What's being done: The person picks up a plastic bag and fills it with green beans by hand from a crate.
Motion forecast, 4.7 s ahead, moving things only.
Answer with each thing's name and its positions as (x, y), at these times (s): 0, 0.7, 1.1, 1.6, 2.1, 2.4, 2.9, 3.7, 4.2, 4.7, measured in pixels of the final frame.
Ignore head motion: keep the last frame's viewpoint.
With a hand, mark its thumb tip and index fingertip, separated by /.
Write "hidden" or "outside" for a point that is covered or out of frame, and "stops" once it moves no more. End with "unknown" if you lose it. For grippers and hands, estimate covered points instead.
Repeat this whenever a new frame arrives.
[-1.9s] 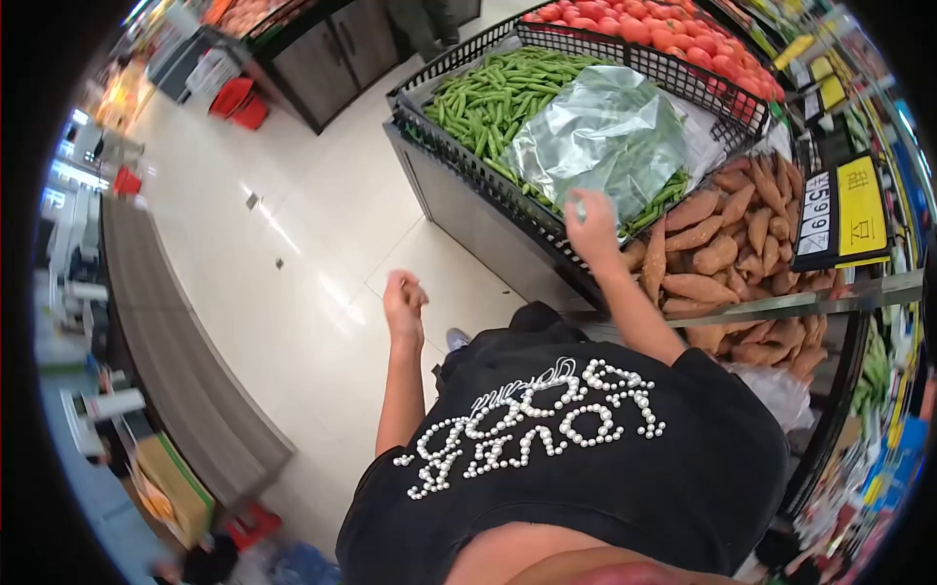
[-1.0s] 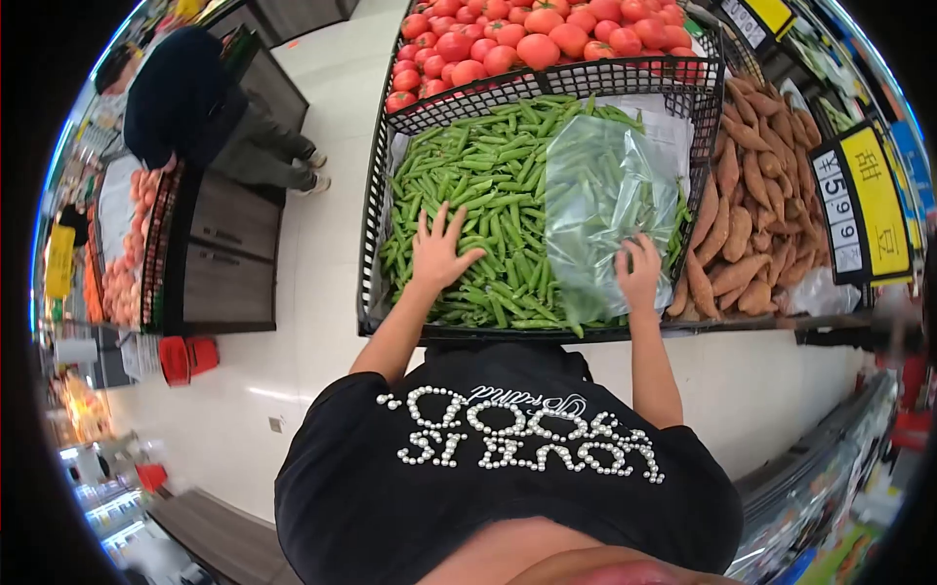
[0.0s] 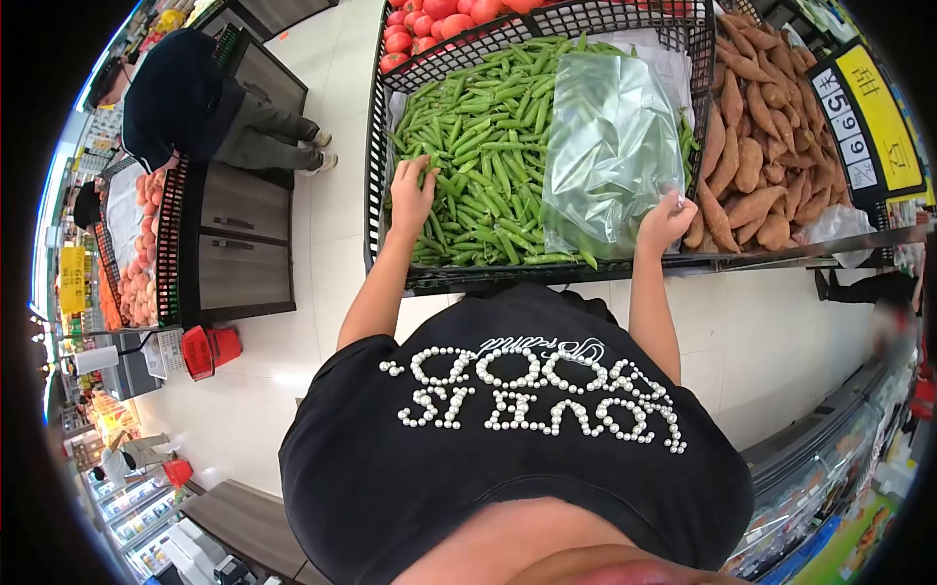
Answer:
clear plastic bag: (612, 154) (596, 161) (591, 176) (573, 204) (498, 99) (520, 139) (517, 146) (523, 133) (496, 165) (427, 147)
left hand: (431, 175)/(429, 156) (531, 186)/(518, 164) (529, 187)/(514, 175) (510, 117)/(492, 98) (470, 164)/(449, 147) (560, 247)/(558, 195) (448, 221)/(469, 190) (494, 195)/(492, 193) (441, 173)/(444, 183) (364, 162)/(373, 171)
right hand: (672, 190)/(671, 197) (659, 198)/(649, 187) (643, 203)/(630, 194) (701, 178)/(651, 142) (618, 190)/(586, 169) (564, 196)/(562, 187) (561, 191)/(553, 194) (489, 251)/(495, 180) (543, 197)/(545, 178) (608, 182)/(617, 170)

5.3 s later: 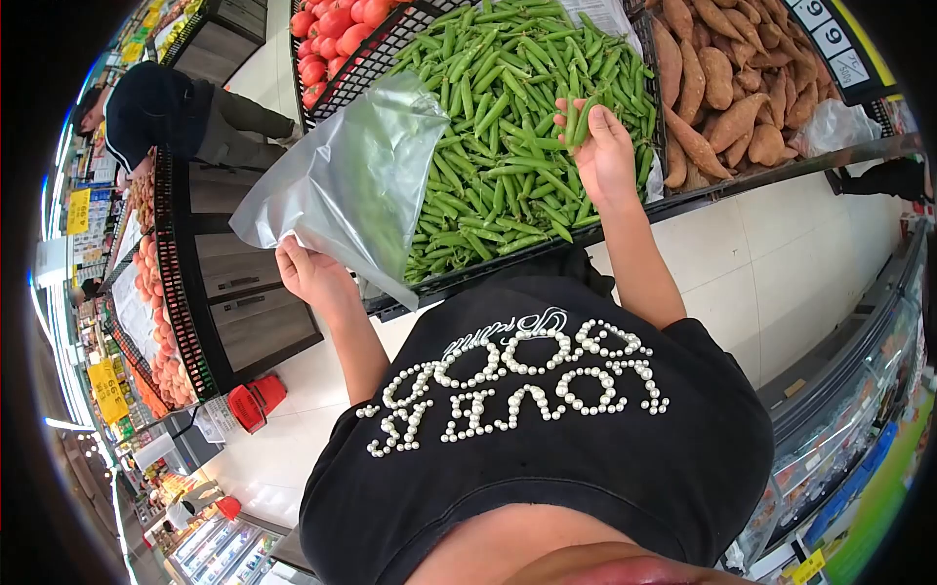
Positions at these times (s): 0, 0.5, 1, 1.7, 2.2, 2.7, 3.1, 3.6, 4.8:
clear plastic bag: (351, 183) (356, 198) (355, 201) (354, 209) (404, 188) (426, 181) (424, 178) (416, 129) (378, 179)
pair of green bean pods: (577, 121) (566, 137) (566, 139) hidden hidden hidden hidden hidden hidden
left hand: (286, 238)/(296, 235) (289, 238)/(303, 229) (288, 240)/(301, 227) (360, 192)/(369, 186) (487, 184)/(478, 191) (451, 183)/(446, 193) (419, 185)/(409, 186) (542, 238)/(529, 233) (339, 192)/(341, 196)
right hand: (594, 108)/(577, 103) (610, 111)/(571, 100) (611, 110)/(571, 101) (539, 163)/(544, 128) (476, 224)/(477, 195) (516, 184)/(517, 185) (505, 212)/(492, 210) (421, 111)/(397, 113) (404, 211)/(382, 194)

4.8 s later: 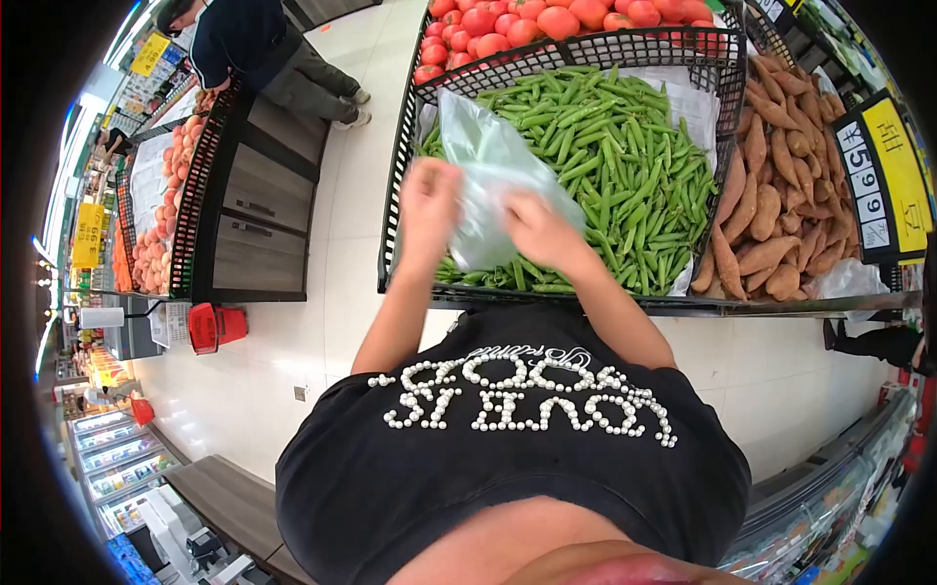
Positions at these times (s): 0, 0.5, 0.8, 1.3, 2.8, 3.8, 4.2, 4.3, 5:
clear plastic bag: (490, 175) (423, 143) (443, 152) (424, 142) (467, 153) (458, 164) (463, 162) (465, 167) (475, 180)
handful of green beans: hidden hidden hidden (557, 232) (442, 135) hidden hidden hidden hidden
handful of green beans: hidden hidden hidden hidden hidden hidden hidden (516, 242) (578, 209)
left hand: (454, 168)/(452, 172) (435, 155)/(421, 153) (445, 172)/(437, 165) (402, 167)/(400, 155) (458, 177)/(466, 170) (407, 178)/(420, 174) (422, 176)/(437, 174) (433, 178)/(446, 175) (470, 184)/(484, 180)
right hand: (497, 213)/(485, 190) (535, 273)/(536, 228) (541, 274)/(543, 232) (558, 246)/(562, 223) (445, 121)/(442, 125) (507, 270)/(500, 237) (504, 269)/(498, 242) (506, 263)/(502, 241) (569, 191)/(568, 182)

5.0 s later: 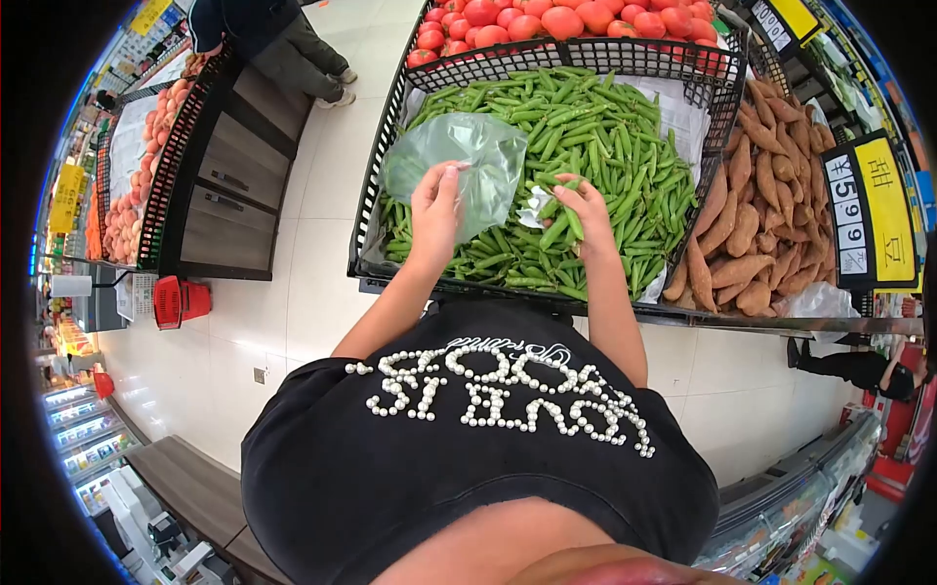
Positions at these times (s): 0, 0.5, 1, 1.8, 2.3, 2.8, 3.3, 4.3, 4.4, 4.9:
clear plastic bag: (461, 168) (451, 183) (445, 173) (448, 181) (448, 185) (446, 180) (459, 184) (467, 187) (470, 187) (475, 181)
handful of green beans: (561, 208) (478, 180) hidden hidden hidden hidden hidden hidden hidden hidden
handful of green beans: hidden hidden hidden hidden hidden hidden hidden hidden (606, 221) (544, 206)
white paper scrap: (536, 205) hidden hidden (428, 181) (456, 209) (478, 232) (513, 225) stops
left hand: (457, 171)/(470, 169) (515, 220)/(519, 216) (391, 150)/(410, 146) (394, 161)/(414, 159) (421, 171)/(438, 173) (377, 156)/(396, 156) (394, 156)/(415, 155) (411, 156)/(431, 157) (415, 153)/(435, 155) (440, 136)/(460, 136)
right hand: (554, 189)/(554, 180) (472, 157)/(456, 159) (460, 163)/(454, 149) (471, 229)/(474, 223) (435, 192)/(439, 183) (483, 239)/(484, 234) (548, 226)/(568, 203) (583, 224)/(597, 202) (593, 223)/(605, 202) (555, 227)/(553, 196)

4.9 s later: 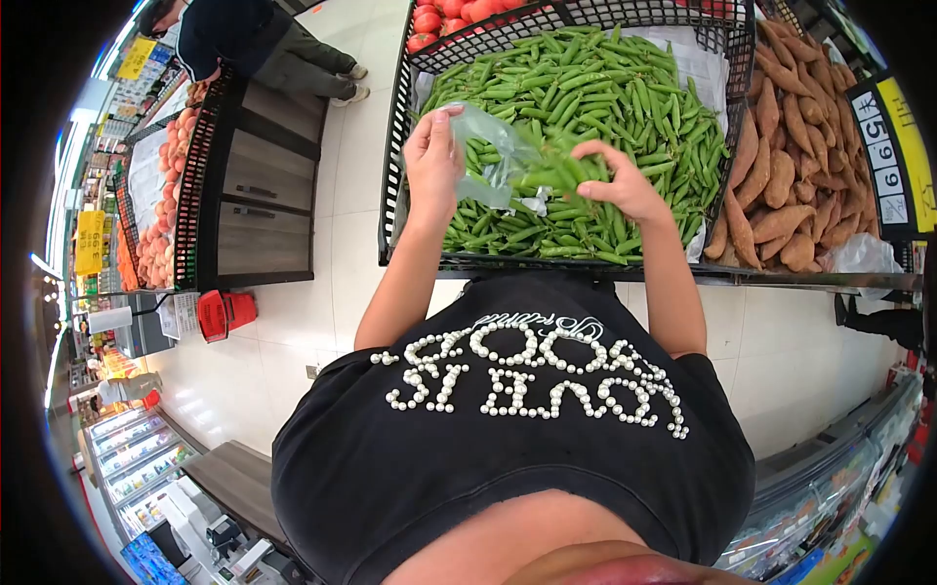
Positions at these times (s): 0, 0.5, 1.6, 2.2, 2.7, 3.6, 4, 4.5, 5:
clear plastic bag: (486, 154) (460, 152) (389, 112) (406, 113) (459, 134) (420, 131) (447, 121) (464, 140) (456, 137)
handful of green beans: (564, 170) (461, 139) hidden hidden hidden hidden hidden hidden hidden
handful of green beans: hidden hidden hidden hidden hidden hidden (580, 139) (583, 139) (563, 193)
left hand: (441, 114)/(463, 110) (492, 149)/(511, 147) (256, 70)/(275, 66) (276, 37)/(294, 27) (418, 45)/(434, 42) (371, 124)/(374, 120) (417, 105)/(435, 107) (486, 118)/(509, 121) (532, 140)/(530, 127)
right hand: (578, 191)/(572, 158) (459, 124)/(447, 130) (440, 34)/(429, 55) (435, 40)/(414, 60) (513, 123)/(505, 147) (563, 150)/(573, 118) (580, 151)/(584, 118) (578, 133)/(573, 108) (511, 162)/(509, 168)

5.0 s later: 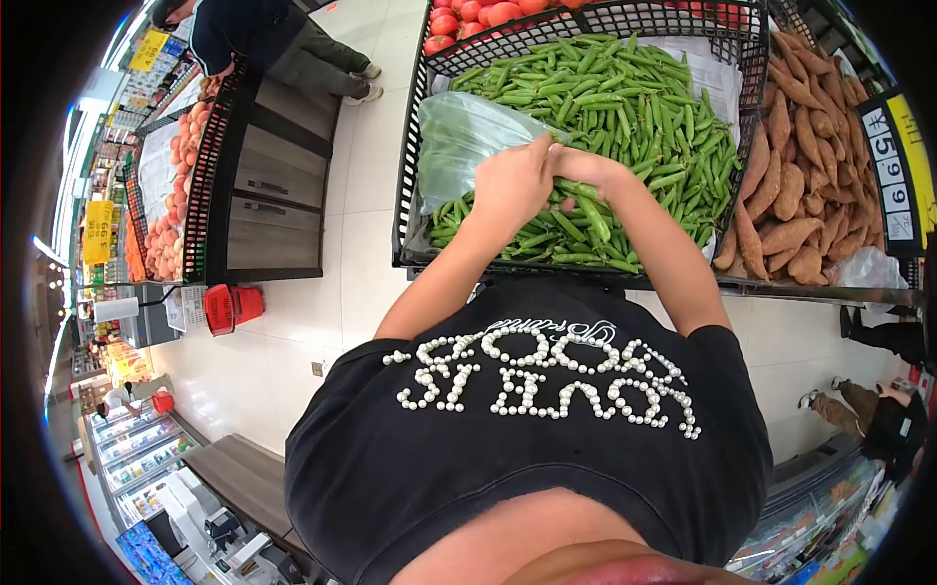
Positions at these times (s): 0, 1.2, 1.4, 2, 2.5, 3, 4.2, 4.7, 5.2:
clear plastic bag: (476, 143) (455, 138) (453, 136) (456, 138) (466, 126) (455, 126) (457, 137) stops
handful of green beans: hidden hidden hidden (585, 106) (559, 119) (458, 127) hidden hidden hidden
left hand: (551, 149)/(548, 136) (373, 145)/(395, 123) (375, 145)/(397, 124) (403, 139)/(416, 126) (444, 110)/(464, 106) (492, 117)/(501, 108) (379, 141)/(408, 122) stops
right hand: (528, 169)/(526, 176) (575, 109)/(577, 68) (573, 132)/(568, 90) (582, 118)/(579, 92) (547, 108)/(536, 96) (464, 94)/(452, 104) (534, 173)/(535, 120) (555, 188)/(542, 147) (544, 185)/(542, 143)

